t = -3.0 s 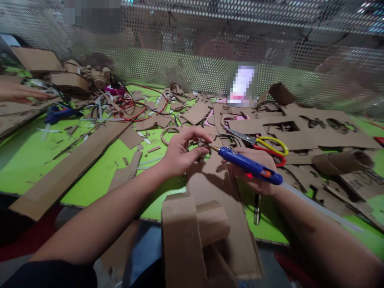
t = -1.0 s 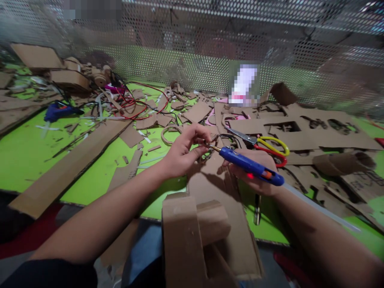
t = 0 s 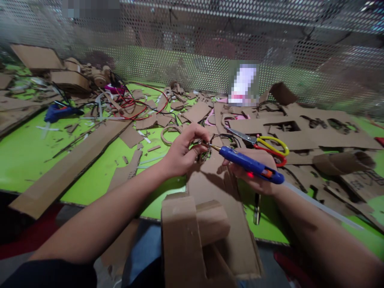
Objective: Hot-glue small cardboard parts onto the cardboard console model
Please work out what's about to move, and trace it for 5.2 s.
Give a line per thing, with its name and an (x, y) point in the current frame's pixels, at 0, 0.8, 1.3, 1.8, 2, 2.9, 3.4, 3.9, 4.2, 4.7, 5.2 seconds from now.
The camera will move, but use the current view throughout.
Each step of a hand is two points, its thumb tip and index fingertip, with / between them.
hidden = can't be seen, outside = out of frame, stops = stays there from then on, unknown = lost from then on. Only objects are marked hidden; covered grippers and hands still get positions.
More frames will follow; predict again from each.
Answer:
blue hot glue gun: (250, 164) (250, 163) (252, 163) (253, 160) (252, 160) (253, 160) (253, 159) (253, 157) (254, 157) (253, 158) (256, 155)
left hand: (207, 147)/(209, 142) (206, 148)/(209, 144) (205, 149)/(210, 147) (205, 148)/(208, 145) (207, 145)/(206, 140) (208, 148)/(206, 141) (209, 148)/(206, 141) (209, 148)/(206, 141) (208, 148)/(207, 141) (210, 149)/(207, 142) (203, 140)/(197, 132)
right hand: (230, 170)/(229, 172) (230, 168)/(228, 170) (231, 167)/(228, 171) (229, 166)/(228, 168) (228, 165)/(227, 168) (228, 164)/(225, 168) (229, 165)/(225, 168) (228, 165)/(228, 160) (228, 165)/(231, 164) (229, 163)/(237, 168) (230, 159)/(232, 159)

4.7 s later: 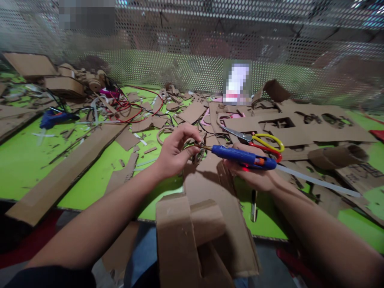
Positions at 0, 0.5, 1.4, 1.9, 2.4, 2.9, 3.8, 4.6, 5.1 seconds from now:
blue hot glue gun: (242, 157) (241, 154) (222, 148) stops
small cardboard ring with tab: (198, 153) (199, 146) (191, 140) (192, 139) (191, 138) (188, 146) (199, 160) (206, 168) hidden
cardboard console model with tube: (184, 236) (184, 236) (184, 236) (190, 236) (209, 213) (205, 190) (212, 189) (213, 183) (219, 189)
left hand: (203, 149)/(200, 142) (195, 140)/(190, 132) (176, 118)/(167, 112) (175, 119)/(167, 113) (176, 119)/(166, 113) (185, 132)/(180, 124) (196, 157)/(194, 149) (195, 169)/(213, 180) (200, 166)/(214, 184)
right hand: (223, 162)/(231, 166) (224, 158)/(226, 158) (230, 157)/(227, 146) (223, 224)/(204, 195) (257, 250)/(226, 173) (234, 217)/(215, 206) (245, 198)/(227, 189) (240, 179)/(233, 180) (239, 176)/(234, 179)

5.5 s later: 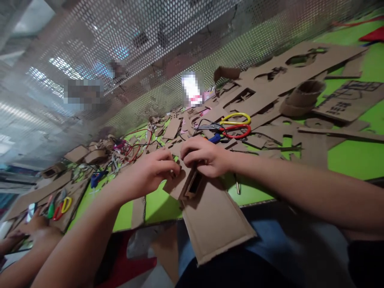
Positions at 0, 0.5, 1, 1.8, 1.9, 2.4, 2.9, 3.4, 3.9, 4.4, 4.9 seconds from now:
small cardboard ring with tab: hidden hidden hidden (175, 171) (171, 173) (156, 178) (155, 171) (157, 165) (159, 165) (161, 167) (170, 170)
cardboard console model with tube: (186, 178) (186, 179) (185, 180) (190, 176) (188, 174) (186, 172) (187, 170) (189, 166) (189, 167) (190, 167) (189, 173)
left hand: (166, 170)/(177, 177) (169, 169)/(179, 178) (169, 172)/(177, 178) (173, 174)/(178, 176) (172, 174)/(178, 175) (161, 172)/(160, 168) (154, 164)/(153, 159) (152, 162)/(149, 156) (154, 164)/(150, 158) (163, 168)/(158, 165) (172, 172)/(172, 172)
right hand: (198, 164)/(189, 168) (199, 163)/(187, 168) (198, 162)/(188, 168) (200, 167)/(187, 165) (197, 175)/(183, 161) (182, 194)/(170, 160) (181, 193)/(183, 172) (189, 189)/(187, 166) (191, 187)/(187, 163) (190, 188)/(183, 167) (193, 193)/(182, 172)

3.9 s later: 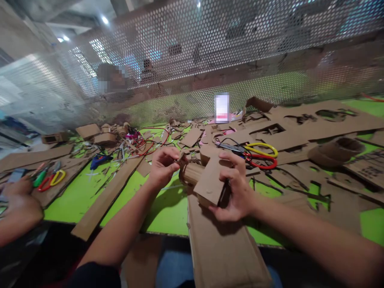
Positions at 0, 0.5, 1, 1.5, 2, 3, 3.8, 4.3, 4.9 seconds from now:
blue hot glue gun: (231, 148) (231, 148) (231, 148) (231, 148) (231, 148) (231, 148) (231, 148) (231, 148) (220, 162)
small cardboard ring with tab: (184, 170) (187, 174) (195, 179) (198, 179) (198, 181) hidden hidden (211, 181) (203, 179)
cardboard console model with tube: (209, 181) (209, 182) (206, 188) (204, 187) (203, 188) (203, 191) (209, 189) (212, 186) (212, 186)
left hand: (181, 167)/(177, 160) (190, 176)/(185, 170) (197, 182)/(198, 182) (194, 179)/(200, 181) (192, 182)/(200, 184) (193, 185)/(204, 190) (198, 182)/(204, 188) (210, 184)/(212, 185) (200, 182)/(206, 185)
right hand: (212, 205)/(220, 179) (209, 205)/(214, 182) (210, 211)/(210, 186) (211, 211)/(211, 187) (211, 215)/(210, 190) (211, 217)/(207, 187) (214, 211)/(216, 176) (234, 146)/(230, 139) (232, 168)/(221, 158)

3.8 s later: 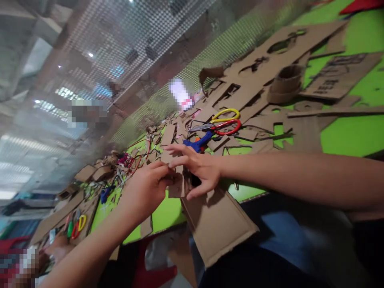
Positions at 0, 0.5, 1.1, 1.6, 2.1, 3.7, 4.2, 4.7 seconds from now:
blue hot glue gun: (197, 145) (197, 145) (195, 147) (196, 135) (212, 167) (211, 170) (213, 168) (220, 167)
small cardboard ring with tab: hidden (177, 172) (170, 173) (161, 177) (159, 177) (155, 186) stops
left hand: (168, 177)/(176, 179) (175, 175)/(180, 174) (169, 177)/(174, 177) (158, 179)/(152, 173) (151, 175)/(151, 171) (158, 184)/(155, 174) stops
right hand: (187, 195)/(171, 167) (191, 130)/(184, 126) (207, 147)/(195, 143) (202, 138)/(202, 134) (193, 175)/(193, 165) (191, 159)/(187, 156) (193, 159)/(190, 157) (198, 156)/(196, 155)

